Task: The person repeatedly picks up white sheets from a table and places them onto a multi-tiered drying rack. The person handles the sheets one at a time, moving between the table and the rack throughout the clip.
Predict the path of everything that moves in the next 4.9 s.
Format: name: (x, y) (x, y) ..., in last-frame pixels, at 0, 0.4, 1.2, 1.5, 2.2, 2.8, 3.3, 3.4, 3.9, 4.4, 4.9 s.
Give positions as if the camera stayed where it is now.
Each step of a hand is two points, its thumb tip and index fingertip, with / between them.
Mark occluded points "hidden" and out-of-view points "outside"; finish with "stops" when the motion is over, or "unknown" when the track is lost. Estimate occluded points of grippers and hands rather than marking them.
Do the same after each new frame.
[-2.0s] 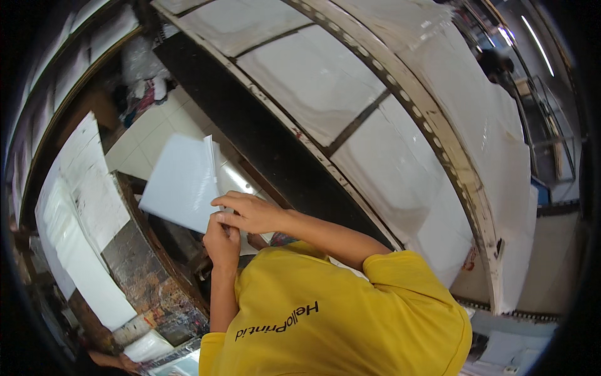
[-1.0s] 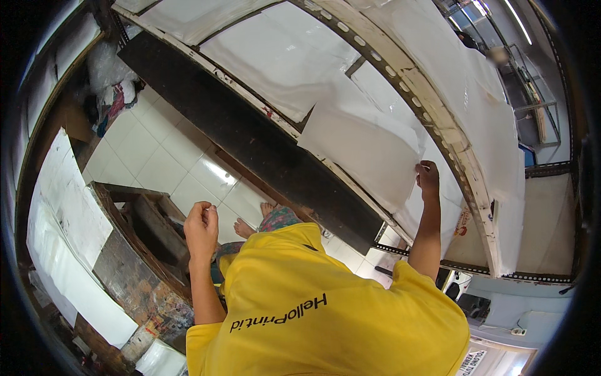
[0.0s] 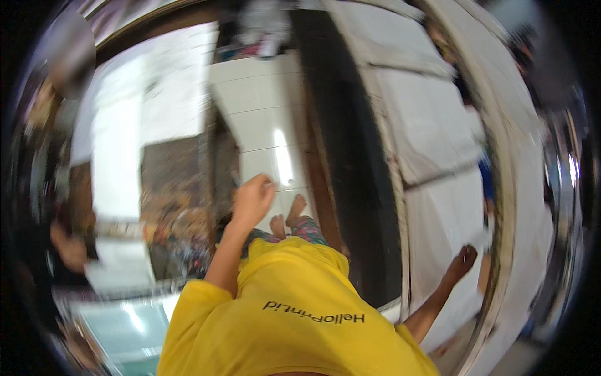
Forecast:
translucent white printed sheet: hidden (124, 218) (206, 156) (272, 140) (417, 137) (426, 143) (419, 105) stops
translucent white printed sheet: hidden hidden hidden hidden hidden hidden hidden hidden (71, 232) (71, 232) (111, 205)
left hand: (272, 185)/(269, 183) (202, 171)/(196, 172) (252, 168)/(246, 173) (305, 174)/(298, 177) (199, 159)/(196, 162) (196, 159)/(193, 166) (202, 154)/(199, 160) (206, 152)/(202, 157) (207, 147)/(204, 152) (189, 145)/(188, 149) (155, 185)/(152, 193)
right hand: (465, 248)/(467, 245) (359, 152)/(357, 150) (273, 156)/(276, 148) (306, 146)/(307, 138) (483, 156)/(484, 157) (473, 176)/(474, 177) (467, 125)/(468, 125) (439, 96)/(439, 94) (290, 70)/(287, 70) (295, 75)/(292, 74) (304, 92)/(301, 92)

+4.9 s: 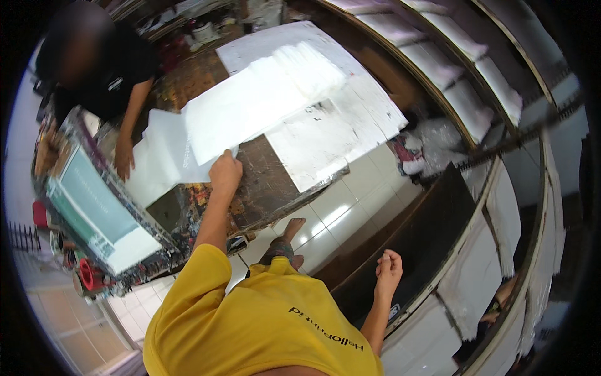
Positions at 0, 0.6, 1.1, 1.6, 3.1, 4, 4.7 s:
translucent white printed sheet: (193, 146) (402, 252) (444, 300) (405, 338) (420, 335) stops
left hand: (236, 161)/(229, 161) (352, 264)/(350, 261) (354, 259)/(352, 256) (351, 243)/(349, 241) (313, 222)/(312, 218) (271, 177)/(270, 174) (275, 180)/(273, 180)
right hand: (385, 255)/(384, 252) (372, 255)/(379, 252) (443, 322)/(450, 318) outside (403, 288)/(405, 286) (349, 223)/(349, 221) (339, 225)/(341, 224)

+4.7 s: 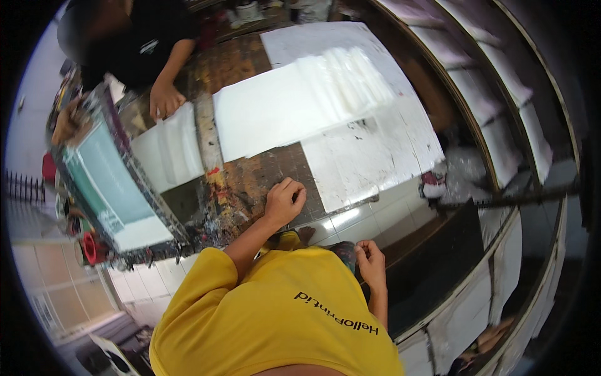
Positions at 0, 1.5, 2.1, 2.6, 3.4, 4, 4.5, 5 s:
translucent white printed sheet: (167, 150) (375, 191) (485, 275) (451, 314) (436, 326) (465, 315) stops
left hand: (303, 192)/(301, 191) (369, 246)/(374, 241) (355, 194)/(356, 189) (340, 179)/(337, 179) (343, 179)/(337, 178) (355, 192)/(354, 189) (318, 209)/(316, 202) (285, 162)/(278, 149)
right hand: (357, 248)/(358, 247) (389, 239)/(391, 234) (489, 291)/(490, 287) (451, 353)/(453, 353) (433, 375)/outside (473, 299)/(473, 296) (411, 213)/(410, 209) (389, 224)/(387, 221)

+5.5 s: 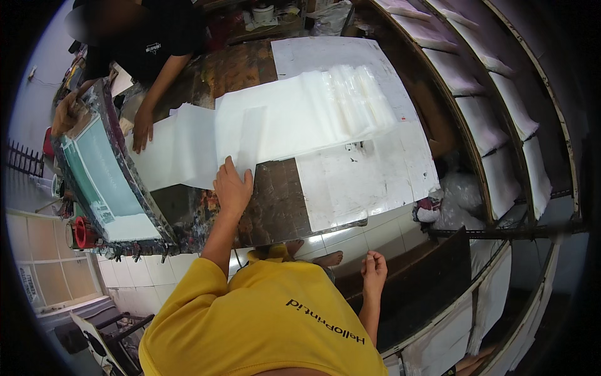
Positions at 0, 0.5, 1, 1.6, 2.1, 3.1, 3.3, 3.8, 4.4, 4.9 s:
translucent white printed sheet: (221, 146) (229, 147) (401, 228) (438, 309) (438, 331) (431, 338) (442, 339) stops
translucent white printed sheet: hidden hidden hidden hidden hidden hidden hidden (158, 151) (158, 151) (203, 147)
left hand: (248, 172)/(229, 157) (271, 177)/(269, 168) (362, 283)/(374, 278) (330, 215)/(334, 210) (328, 207)/(326, 204) (329, 209)/(327, 207) (330, 214)/(329, 212) (309, 217)/(308, 215) (298, 211)/(297, 208) (255, 162)/(246, 148)
right hand: (369, 255)/(368, 253) (353, 243)/(354, 236) (391, 270)/(398, 271) (446, 315)/(451, 315) (422, 369)/(424, 372) (412, 366)/(413, 368) (427, 365)/(430, 365) (423, 259)/(422, 258) (403, 247)/(401, 246) (399, 252)/(397, 251)

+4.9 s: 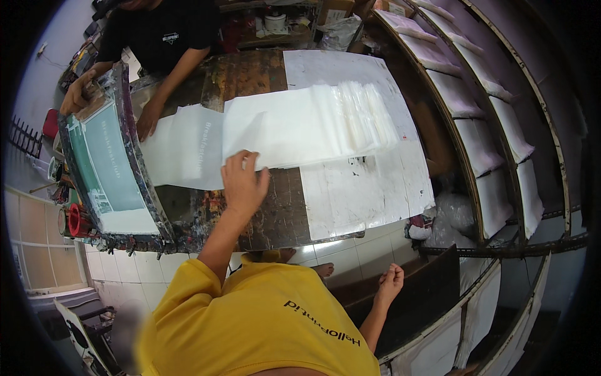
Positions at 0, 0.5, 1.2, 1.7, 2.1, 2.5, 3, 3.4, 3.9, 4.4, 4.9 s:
translucent white printed sheet: (214, 149) (222, 156) (403, 273) (462, 280) (489, 297) (476, 313) (474, 312) (479, 311) stops
translucent white printed sheet: hidden hidden hidden hidden hidden hidden hidden hidden (260, 142) (240, 146) (346, 174)
left hand: (262, 168)/(255, 154) (260, 182)/(255, 182) (366, 281)/(371, 276) (363, 210)/(363, 207) (352, 205)/(349, 206) (345, 205)/(339, 206) (342, 202)/(336, 203) (354, 204)/(348, 206) (372, 217)/(371, 215) (290, 175)/(281, 167) (367, 215)/(368, 211)
right hand: (392, 266)/(391, 265) (377, 262)/(376, 259) (408, 290)/(412, 291) (475, 284)/(476, 282) (485, 338)/(484, 339) (461, 365)/(459, 365) (456, 365)/(452, 367) (461, 362)/(459, 368) (487, 273)/(486, 272) (450, 204)/(448, 201) (409, 217)/(409, 211)

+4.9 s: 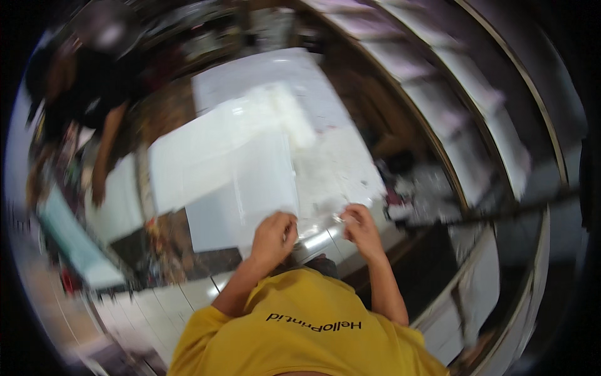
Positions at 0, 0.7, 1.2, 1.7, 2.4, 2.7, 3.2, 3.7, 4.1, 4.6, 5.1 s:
translucent white printed sheet: (242, 196) (423, 255) (489, 260) (479, 273) (479, 277) (484, 279) stops
translucent white printed sheet: hidden hidden hidden hidden hidden hidden (117, 198) (171, 195) (186, 192) (354, 167) (464, 103)
left hand: (292, 227)/(291, 222) (339, 221)/(340, 217) (330, 205)/(329, 204) (338, 200)/(336, 201) (338, 201)/(337, 202) (339, 204)/(339, 203) (329, 208)/(328, 205) (217, 215)/(206, 211) (225, 210)/(223, 212) (352, 210)/(354, 201) (396, 184)/(397, 181)
right hand: (347, 216)/(347, 209) (450, 267)/(453, 266) (495, 296)/(496, 297) (471, 302)/(474, 306) (468, 306)/(467, 310) (473, 304)/(475, 306) (458, 204)/(456, 202) (388, 161)/(385, 159) (317, 190)/(316, 185) (369, 164)/(371, 158) (463, 81)/(460, 78)

